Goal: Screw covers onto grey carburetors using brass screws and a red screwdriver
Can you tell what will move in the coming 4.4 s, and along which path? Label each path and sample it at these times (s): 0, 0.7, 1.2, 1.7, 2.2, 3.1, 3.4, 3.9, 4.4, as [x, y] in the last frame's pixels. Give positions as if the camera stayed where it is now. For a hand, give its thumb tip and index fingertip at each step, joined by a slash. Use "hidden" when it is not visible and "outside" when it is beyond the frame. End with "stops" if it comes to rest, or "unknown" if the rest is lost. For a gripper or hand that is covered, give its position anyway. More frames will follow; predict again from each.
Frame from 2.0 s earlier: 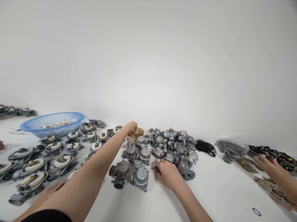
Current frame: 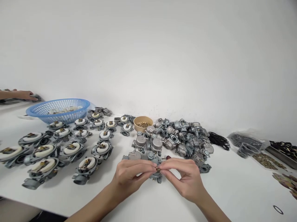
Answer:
small brass screw: [157, 168] [152, 174] [151, 176] [150, 175] [151, 173] [151, 173] [150, 173] [149, 172] hidden
small brass screw: [159, 168] [168, 150] [160, 158] [161, 161] [161, 161] [162, 163] [163, 164] [163, 167] [164, 174]
left hand: [153, 169]/[157, 171] [142, 174]/[154, 174] [149, 176]/[149, 177] [148, 173]/[148, 174] [148, 170]/[148, 174] [147, 172]/[149, 176] [147, 171]/[149, 175] [146, 172]/[149, 177] [156, 187]/[150, 179]
right hand: [162, 170]/[157, 171] [173, 152]/[167, 153] [164, 158]/[160, 160] [163, 161]/[160, 164] [163, 161]/[162, 163] [165, 162]/[163, 166] [164, 164]/[164, 168] [163, 167]/[165, 170] [164, 174]/[164, 177]

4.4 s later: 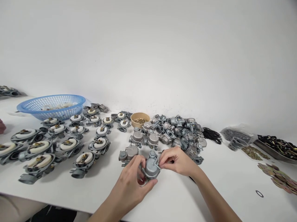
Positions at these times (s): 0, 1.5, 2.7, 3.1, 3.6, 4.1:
grey carburetor with cover: [151, 168] [151, 178] stops
red-handled screwdriver: hidden [170, 159] [170, 154] [168, 153] [165, 155] [164, 160]
small brass screw: [159, 166] hidden [163, 181] [162, 181] [161, 182] [159, 177]
left hand: [151, 178]/[146, 171] [152, 185]/[154, 165] [151, 187]/[156, 172] [151, 187]/[156, 171] [152, 187]/[156, 172] [155, 188]/[155, 172]
right hand: [159, 166]/[160, 169] [172, 159]/[162, 152] [170, 151]/[172, 139] [168, 150]/[169, 138] [167, 160]/[164, 140] [167, 157]/[154, 146]

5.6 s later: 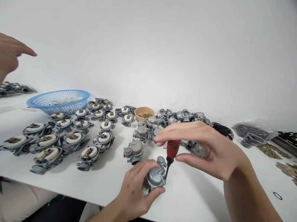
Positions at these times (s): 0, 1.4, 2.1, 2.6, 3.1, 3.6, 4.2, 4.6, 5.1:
red-handled screwdriver: [170, 158] [174, 156] [174, 154] [172, 156] [176, 157] [175, 162] [176, 160] [175, 160] [175, 163]
small brass screw: [165, 180] [169, 180] [170, 179] [171, 180] hidden hidden [170, 180] stops
right hand: [173, 157]/[156, 144] [171, 163]/[162, 148] [170, 161]/[162, 144] [174, 151]/[157, 143] [170, 172]/[163, 153] [174, 171]/[159, 155] [178, 172]/[163, 152] [178, 170]/[162, 153] [179, 173]/[165, 157]

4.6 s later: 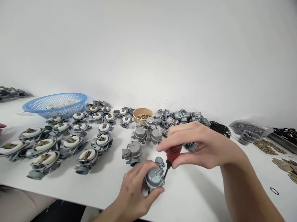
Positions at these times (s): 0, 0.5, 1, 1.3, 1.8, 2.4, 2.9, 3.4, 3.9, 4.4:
red-handled screwdriver: [170, 160] [170, 162] [174, 156] [158, 169] [156, 172] [154, 169] [153, 168] [155, 176] [154, 174] [153, 176]
left hand: [159, 185]/[157, 169] [159, 185]/[158, 169] [161, 192]/[155, 168] [160, 192]/[154, 166] [162, 191]/[155, 167] [163, 194]/[155, 168] [163, 195]/[156, 169] [165, 197]/[156, 168] [161, 192]/[157, 170] [158, 189]/[156, 169]
right hand: [173, 169]/[157, 153] [175, 172]/[161, 157] [176, 161]/[169, 136] [159, 175]/[144, 161] [159, 177]/[142, 168] [161, 168]/[142, 161] [159, 165]/[142, 157] [160, 171]/[143, 178] [157, 176]/[141, 166] [159, 177]/[136, 173]

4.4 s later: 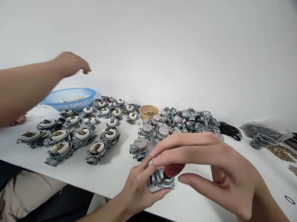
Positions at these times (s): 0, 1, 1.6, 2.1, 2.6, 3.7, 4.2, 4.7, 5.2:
grey carburetor with cover: [161, 177] [162, 176] [162, 175] [162, 176] [161, 175] [161, 175] [158, 174] [162, 169] [162, 166]
red-handled screwdriver: [170, 172] [168, 173] [169, 167] [168, 169] [170, 170] [167, 173] [166, 174] [198, 141] [177, 157]
left hand: [165, 185]/[164, 166] [171, 189]/[167, 173] [170, 190]/[166, 174] [171, 189]/[166, 173] [169, 189]/[167, 174] [167, 185]/[170, 173] [161, 182]/[166, 173] [162, 178]/[169, 166] [159, 176]/[167, 164]
right hand: [177, 173]/[154, 168] [174, 181]/[157, 167] [169, 184]/[159, 163] [175, 166]/[154, 160] [173, 189]/[161, 168] [171, 180]/[161, 167] [164, 175]/[158, 170] [196, 136]/[189, 111] [175, 156]/[165, 150]

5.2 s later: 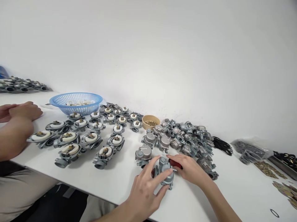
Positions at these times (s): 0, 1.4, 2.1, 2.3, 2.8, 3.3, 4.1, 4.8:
pinch of brass screws: hidden hidden [150, 118] [151, 118] [174, 135] [174, 139] [171, 141] [170, 139]
left hand: [162, 183]/[170, 171] [155, 123]/[155, 121] [152, 120]/[151, 119] [153, 118]/[152, 118] [172, 135]/[174, 134] [172, 137]/[176, 140] [169, 140]/[172, 141] [168, 139]/[171, 139]
right hand: [176, 165]/[166, 159] [178, 165]/[171, 162] [178, 165]/[170, 162] [178, 165]/[170, 162] [182, 142]/[179, 140] [176, 139]/[175, 140] [172, 140]/[171, 139] [170, 141]/[169, 138]

